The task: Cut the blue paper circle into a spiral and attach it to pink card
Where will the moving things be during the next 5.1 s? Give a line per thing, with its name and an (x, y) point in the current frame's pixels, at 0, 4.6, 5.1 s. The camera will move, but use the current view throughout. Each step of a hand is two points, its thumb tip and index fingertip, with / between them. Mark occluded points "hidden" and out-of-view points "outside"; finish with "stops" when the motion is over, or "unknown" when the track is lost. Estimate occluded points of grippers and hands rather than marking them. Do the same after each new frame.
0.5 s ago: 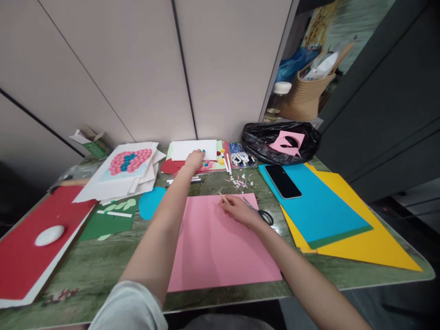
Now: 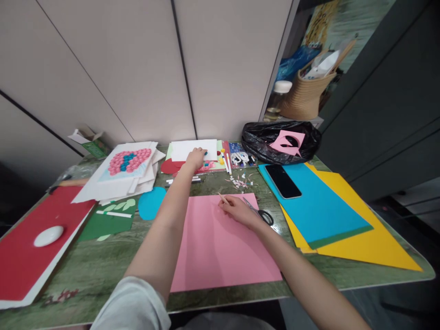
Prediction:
thin wooden stick: (225, 199) (234, 198) (234, 198)
small blue paper rose: (205, 152) (202, 163) (202, 163)
right hand: (221, 205)/(221, 208) (286, 316)/(281, 309) outside

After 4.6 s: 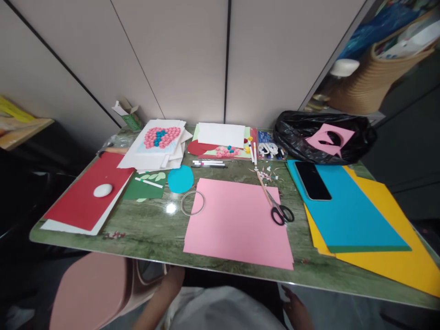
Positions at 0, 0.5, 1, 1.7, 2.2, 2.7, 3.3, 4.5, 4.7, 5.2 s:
large blue paper circle: (181, 180) (182, 176) (183, 180) (224, 177) (225, 128) (208, 126) (216, 130) (220, 134) (219, 133) (219, 128)
black-handled scissors: (277, 208) (277, 208) (277, 208) (291, 205) (283, 152) (255, 163) stops
right hand: (284, 296)/(280, 290) (284, 320)/(276, 309) (285, 298)/(274, 279) (294, 215)/(293, 215) (292, 148)/(289, 151) (252, 158)/(258, 162) (253, 158)/(259, 163) (256, 155)/(259, 162) (256, 155)/(261, 162) (253, 156)/(257, 163)

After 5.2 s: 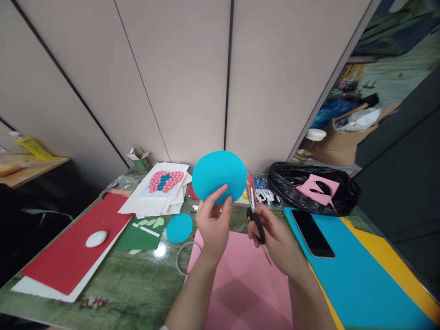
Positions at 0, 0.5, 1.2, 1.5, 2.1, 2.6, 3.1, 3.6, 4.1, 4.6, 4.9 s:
large blue paper circle: (219, 177) (220, 177) (230, 179) (229, 179) (227, 176) (225, 176) (226, 178) (233, 180) (233, 178) stops
black-handled scissors: (253, 214) (252, 215) (257, 210) (256, 210) (256, 209) (254, 209) (255, 210) (259, 208) stops
left hand: (228, 198)/(225, 188) (231, 199)/(222, 184) (237, 202)/(233, 187) (237, 202)/(232, 185) (233, 200)/(230, 184) (229, 200)/(226, 184) (233, 198)/(227, 184) (237, 202)/(233, 186) (236, 200)/(233, 187) (234, 199)/(234, 190) (232, 199)/(233, 191)

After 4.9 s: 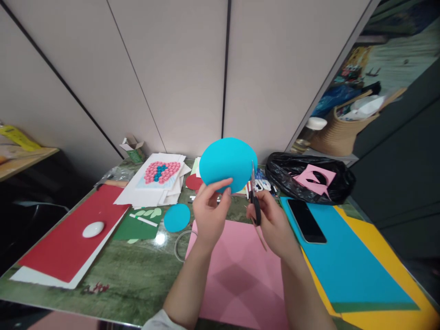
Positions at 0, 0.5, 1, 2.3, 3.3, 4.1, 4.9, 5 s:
left hand: (229, 189)/(230, 181) (228, 188)/(222, 174) (233, 191)/(231, 177) (225, 187)/(226, 177) (231, 189)/(227, 175) (227, 188)/(226, 177) (222, 186)/(217, 171) (223, 185)/(215, 170)

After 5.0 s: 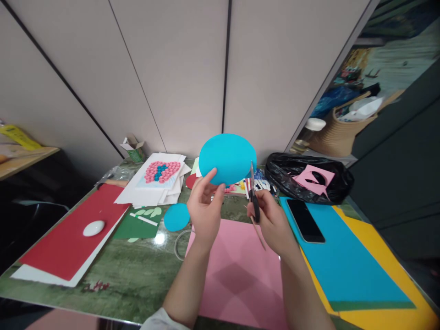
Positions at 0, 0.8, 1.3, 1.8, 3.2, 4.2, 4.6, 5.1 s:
large blue paper circle: (228, 159) (234, 164) (234, 163) (232, 161) (234, 165) (229, 161) (226, 161) (235, 166)
left hand: (223, 184)/(215, 169) (227, 188)/(220, 171) (226, 188)/(221, 173) (224, 188)/(224, 177) (230, 190)/(222, 174) (221, 186)/(217, 174) (223, 184)/(212, 170) (228, 189)/(220, 173)

